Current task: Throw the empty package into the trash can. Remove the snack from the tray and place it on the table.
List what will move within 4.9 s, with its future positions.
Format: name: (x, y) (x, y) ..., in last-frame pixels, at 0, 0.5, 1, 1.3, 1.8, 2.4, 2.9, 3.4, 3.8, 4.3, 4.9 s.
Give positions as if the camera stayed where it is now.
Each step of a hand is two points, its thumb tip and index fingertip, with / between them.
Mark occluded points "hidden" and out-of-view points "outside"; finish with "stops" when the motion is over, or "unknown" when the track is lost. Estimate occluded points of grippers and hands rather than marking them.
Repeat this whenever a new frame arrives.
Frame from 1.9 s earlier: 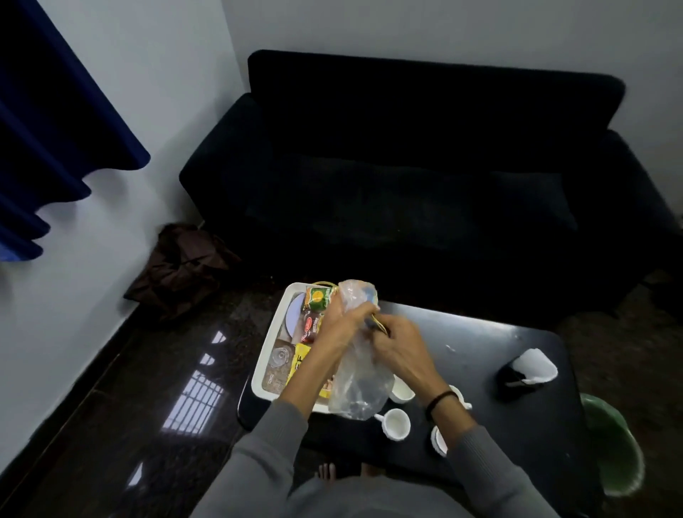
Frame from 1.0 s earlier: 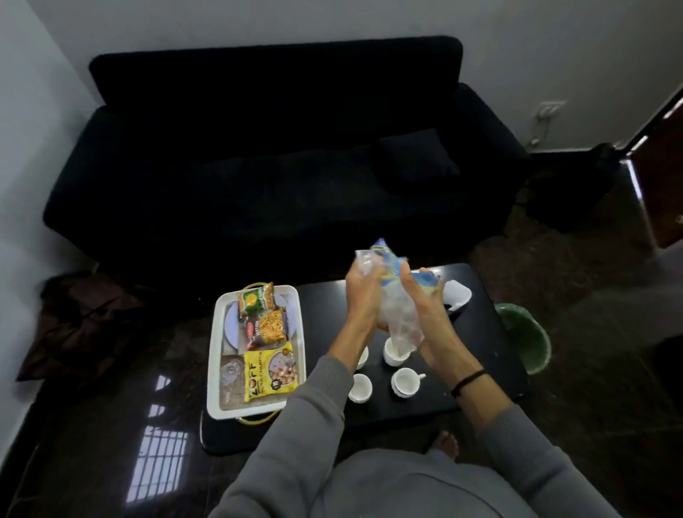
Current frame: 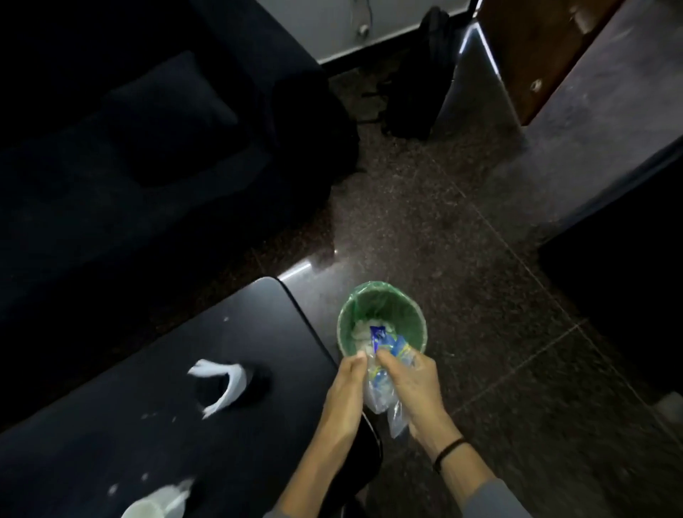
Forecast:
empty clear plastic bag with blue strip: (384, 374) (392, 326) (383, 333) (377, 339) (377, 339) hidden hidden hidden hidden hidden hidden
left hand: (365, 358)/(381, 362) (386, 340)/(383, 325) (382, 341)/(379, 332) (370, 340)/(369, 329) (230, 377)/(235, 382) outside outside outside outside outside outside
right hand: (372, 356)/(374, 357) (385, 321)/(403, 308) (387, 332)/(394, 324) (377, 327)/(382, 322) (240, 376)/(249, 392) outside outside outside outside outside outside

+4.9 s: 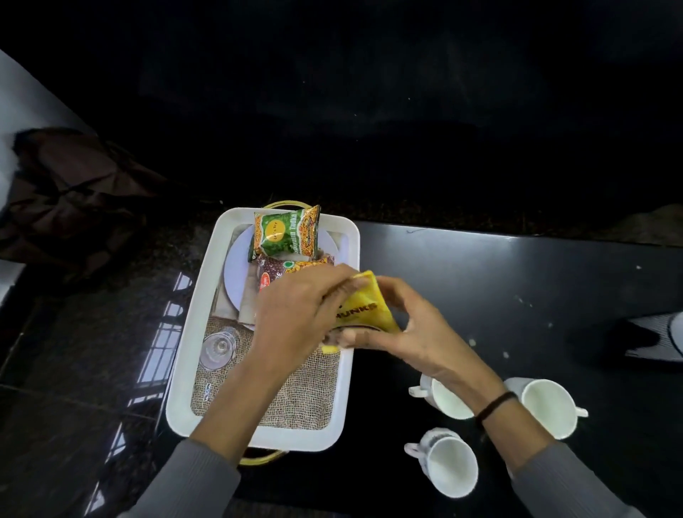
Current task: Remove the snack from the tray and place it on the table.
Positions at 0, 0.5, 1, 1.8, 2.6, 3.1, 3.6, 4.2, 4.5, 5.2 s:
yellow Zoff soya chunks packet: (359, 312) (382, 302) (424, 303) (420, 270) stops
brown Haldiram's mixture packet: (286, 270) (286, 270) (286, 270) (286, 270) (290, 289) (281, 302) (321, 290) (451, 276) (488, 279) (485, 275)
left hand: (361, 277)/(359, 280) (373, 285)/(366, 292) (408, 292)/(403, 289) (410, 292)/(411, 261) (274, 308)/(250, 291) (281, 299)/(274, 298) (320, 292)/(301, 264) (456, 283)/(426, 268) (478, 285)/(454, 266) (451, 298)/(439, 252)
right hand: (346, 336)/(357, 287) (377, 311)/(377, 292) (433, 282)/(424, 290) (432, 292)/(420, 279) (302, 308)/(292, 279) (290, 324)/(281, 303) (316, 309)/(324, 274) (462, 261)/(455, 273) (506, 270)/(513, 273) (469, 298)/(457, 274)

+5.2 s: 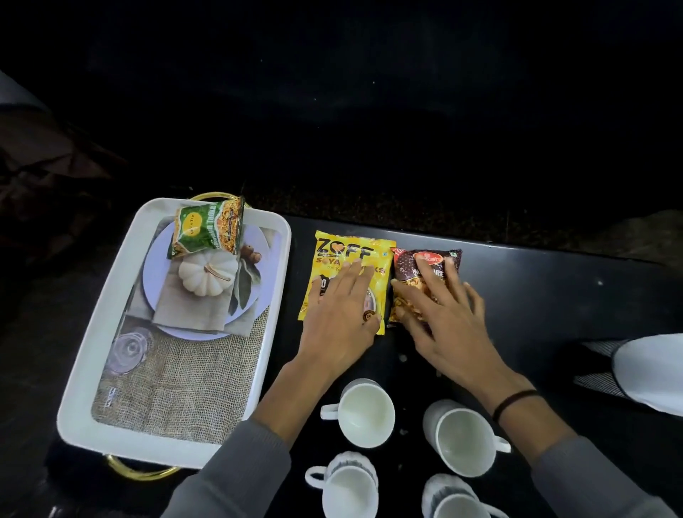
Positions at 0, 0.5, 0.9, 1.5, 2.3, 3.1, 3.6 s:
small green snack packet: (207, 228) (207, 228) (215, 226) (204, 260) (326, 266) (496, 300) (501, 299)
left hand: (379, 309)/(371, 257) (277, 282)/(258, 238) (202, 271)/(191, 248) (184, 240)/(194, 249) (321, 253)/(319, 252) (438, 300)/(415, 247) (446, 313)/(432, 261)
right hand: (399, 310)/(392, 282) (289, 286)/(282, 267) (210, 258)/(215, 216) (184, 257)/(208, 242) (319, 237)/(320, 264) (511, 289)/(530, 277) (484, 322)/(482, 291)

